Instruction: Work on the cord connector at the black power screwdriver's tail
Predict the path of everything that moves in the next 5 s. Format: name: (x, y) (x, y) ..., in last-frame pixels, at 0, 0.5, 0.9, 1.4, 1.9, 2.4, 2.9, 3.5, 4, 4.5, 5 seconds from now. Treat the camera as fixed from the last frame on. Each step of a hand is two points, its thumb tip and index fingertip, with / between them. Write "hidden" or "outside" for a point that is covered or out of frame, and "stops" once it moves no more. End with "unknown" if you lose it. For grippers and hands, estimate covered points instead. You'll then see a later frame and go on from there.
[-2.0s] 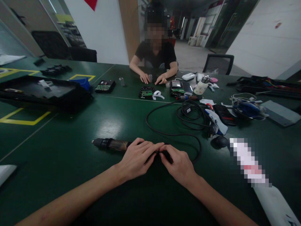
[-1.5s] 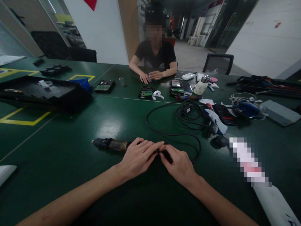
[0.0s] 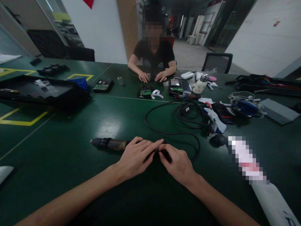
black power screwdriver: (121, 146) (121, 146) (121, 145) (122, 145) (120, 147) (52, 148) (14, 162) (43, 178) (74, 195) (81, 209) (79, 213)
black cord with connector: (171, 134) (171, 134) (171, 134) (171, 134) (172, 138) (143, 148) (128, 143) (156, 157) (175, 171) (170, 189) (172, 193)
left hand: (155, 152)/(163, 140) (155, 152)/(163, 139) (155, 150)/(162, 140) (153, 150)/(163, 137) (154, 156)/(155, 151) (87, 149)/(92, 145) (71, 156)/(73, 147) (102, 174)/(107, 162) (120, 203)/(127, 183) (137, 211)/(141, 198) (136, 216)/(139, 205)
right hand: (162, 153)/(159, 151) (162, 153)/(159, 151) (162, 153)/(158, 150) (161, 154)/(158, 150) (159, 154)/(155, 153) (179, 194)/(172, 182) (181, 197)/(178, 184) (170, 196)/(167, 176) (139, 197)/(139, 190) (148, 209)/(142, 204) (147, 217)/(145, 218)

